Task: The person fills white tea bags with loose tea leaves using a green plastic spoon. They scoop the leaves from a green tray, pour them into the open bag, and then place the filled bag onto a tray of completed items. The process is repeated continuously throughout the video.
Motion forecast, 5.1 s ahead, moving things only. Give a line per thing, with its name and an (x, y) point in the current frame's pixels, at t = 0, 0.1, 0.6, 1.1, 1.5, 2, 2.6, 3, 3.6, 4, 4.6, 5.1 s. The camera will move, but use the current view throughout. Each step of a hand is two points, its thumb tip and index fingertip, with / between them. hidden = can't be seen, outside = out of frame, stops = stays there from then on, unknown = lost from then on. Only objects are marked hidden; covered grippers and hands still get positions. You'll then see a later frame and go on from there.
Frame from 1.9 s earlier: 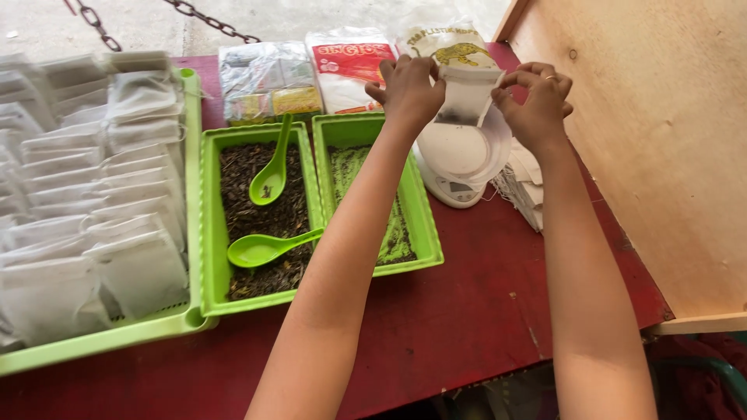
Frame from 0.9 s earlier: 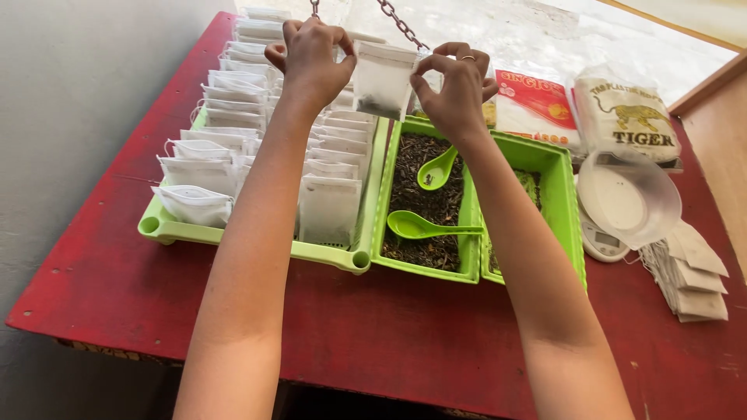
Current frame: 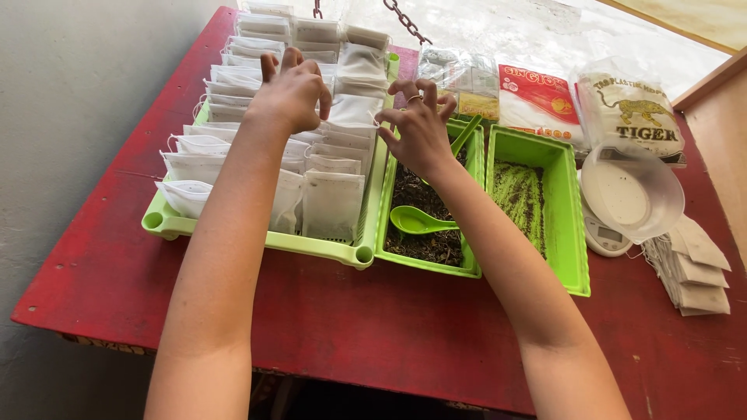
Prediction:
white tea bag: (699, 243) (699, 243) (699, 243) (699, 243) (699, 243) (713, 254) (714, 249) (720, 251) outside (582, 117) (511, 95) (487, 130)
left hand: (304, 122)/(327, 122) (308, 112)/(327, 112) (390, 97)/(385, 93) (558, 112)/(552, 119) (690, 183)/(697, 181) (693, 251)/(697, 244) (692, 261)/(689, 253) (694, 234)/(708, 237) outside/(702, 193) (564, 83)/(531, 127) (501, 80)/(494, 77) (465, 108)/(464, 108)
right hand: (380, 133)/(379, 120) (388, 130)/(381, 115) (413, 120)/(419, 113) (592, 134)/(587, 129) (731, 199)/(719, 196) (721, 256)/(723, 257) (714, 271)/(708, 271) (728, 254)/(721, 253) outside (603, 127)/(602, 128) (543, 95)/(555, 72) (512, 121)/(514, 101)

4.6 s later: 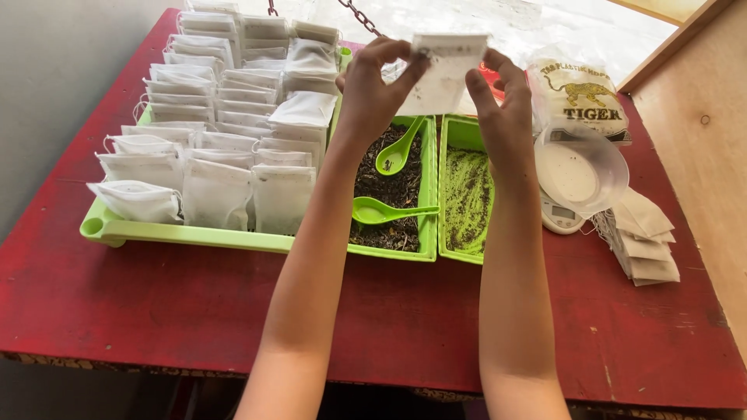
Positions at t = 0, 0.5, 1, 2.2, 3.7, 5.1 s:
white tea bag: (441, 75) (423, 109) (407, 117) (417, 125) (427, 121) (433, 100)
left hand: (431, 61)/(426, 59) (402, 91)/(400, 92) (399, 97)/(399, 96) (411, 106)/(415, 109) (421, 104)/(417, 106) (415, 188)/(415, 68)
right hand: (470, 73)/(484, 52) (447, 101)/(448, 83) (445, 111)/(475, 69) (454, 98)/(436, 100) (457, 107)/(451, 97) (470, 86)/(474, 84)

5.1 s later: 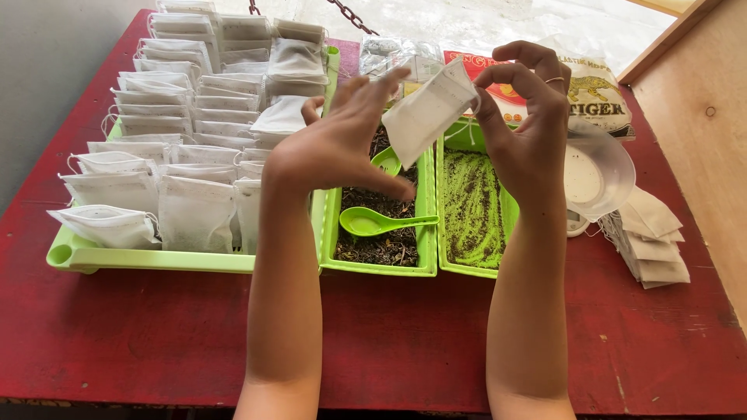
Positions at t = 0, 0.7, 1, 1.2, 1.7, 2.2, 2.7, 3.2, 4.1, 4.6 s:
white tea bag: (428, 111) (367, 110) (372, 112) (375, 112) (360, 88) (370, 96) (373, 101) (372, 104) (375, 152) (383, 137)
green plastic spoon: (378, 222) (376, 223) (376, 215) (372, 202) (359, 145) (367, 199) (372, 208) (391, 203) (440, 129) (428, 104)
left hand: (411, 204)/(406, 70) (360, 141)/(352, 112) (366, 143)/(360, 114) (370, 140)/(362, 118) (360, 116)/(345, 83) (368, 123)/(353, 94) (371, 127)/(357, 99) (372, 134)/(358, 101) (362, 181)/(354, 165) (402, 157)/(368, 150)
right hand: (469, 90)/(474, 88) (415, 221)/(417, 212) (407, 224)/(415, 218) (382, 181)/(389, 168) (376, 160)/(376, 142) (380, 197)/(379, 189) (384, 201)/(388, 193) (406, 162)/(415, 171) (508, 89)/(503, 111) (483, 93)/(477, 96)

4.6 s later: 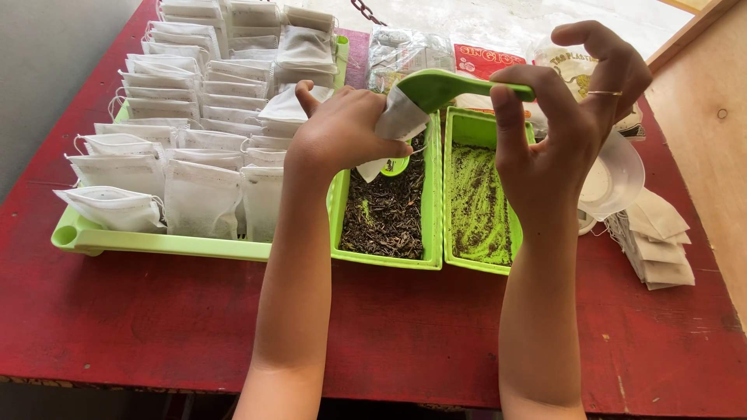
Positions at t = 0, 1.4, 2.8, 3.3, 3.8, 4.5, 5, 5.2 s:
white tea bag: (393, 127) (373, 108) (446, 73) (433, 54) (437, 55) (436, 68) (448, 108) (439, 116)
green plastic spoon: (451, 87) (384, 204) stops
left hand: (412, 149)/(377, 140) (389, 126)/(356, 119) (433, 81)/(420, 71) (433, 107)/(416, 99) (417, 113)/(387, 118) (421, 125)/(407, 127) (434, 143)/(434, 102) (452, 104)/(434, 91)
right hand: (503, 81)/(495, 86) (424, 167)/(438, 172) (444, 113)/(444, 92) (450, 106)/(443, 90) (451, 111)/(449, 99) (446, 123)/(444, 110) (465, 96)/(468, 84) (457, 105)/(459, 100)

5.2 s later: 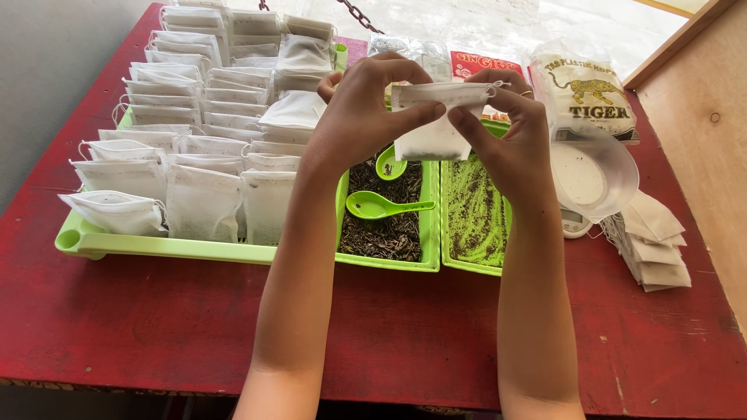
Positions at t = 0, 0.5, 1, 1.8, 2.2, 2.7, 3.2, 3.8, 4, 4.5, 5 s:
white tea bag: (434, 120) (416, 139) (425, 129) (423, 122) (417, 133) (409, 131) (370, 121) (376, 123) (376, 123) (381, 130) (380, 131)
green plastic spoon: (383, 207) (383, 207) (383, 207) (383, 207) (383, 207) (383, 207) (380, 205) (380, 167) (382, 177) (390, 213) (390, 201)
left hand: (446, 108)/(429, 96) (431, 127)/(425, 122) (434, 123)/(407, 90) (419, 103)/(411, 103) (423, 110)/(413, 108) (427, 166)/(418, 129) (373, 146)/(350, 140) (371, 144)/(359, 145) (372, 144)/(361, 148) stops
right hand: (451, 109)/(453, 104) (432, 135)/(432, 114) (443, 109)/(449, 107) (465, 103)/(465, 99) (446, 113)/(451, 108) (438, 121)/(438, 111) (407, 220)/(425, 212) (395, 159)/(396, 148) (400, 166)/(402, 158) (409, 181)/(412, 189) (416, 163)/(414, 167)

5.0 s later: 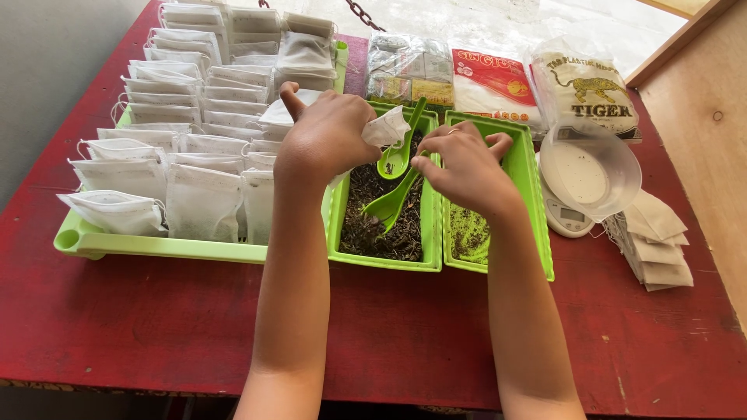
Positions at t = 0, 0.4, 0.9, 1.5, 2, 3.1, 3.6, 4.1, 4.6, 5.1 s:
white tea bag: (383, 131) (374, 136) (383, 147) (380, 151) (378, 140) (394, 135) (426, 122) (419, 119) (438, 84) (451, 76)
green plastic spoon: (393, 201) (422, 171) (451, 130) (440, 100) (449, 66) (384, 207) stops
left hand: (375, 148)/(369, 147) (361, 155)/(358, 149) (366, 175)/(355, 161) (402, 158)/(369, 157) (400, 148)/(361, 143) (417, 149)/(388, 136) (404, 129)/(394, 127) (416, 175)/(398, 137) (422, 157)/(401, 136) (425, 136)/(413, 136)
right hand: (419, 162)/(417, 167) (469, 129)/(466, 139) (518, 99)/(511, 108) (491, 89)/(486, 97) (517, 76)/(512, 81) (411, 134)/(415, 127) (456, 111)/(462, 109) (458, 107)/(462, 104) (434, 123)/(443, 120) (442, 122)/(442, 111)

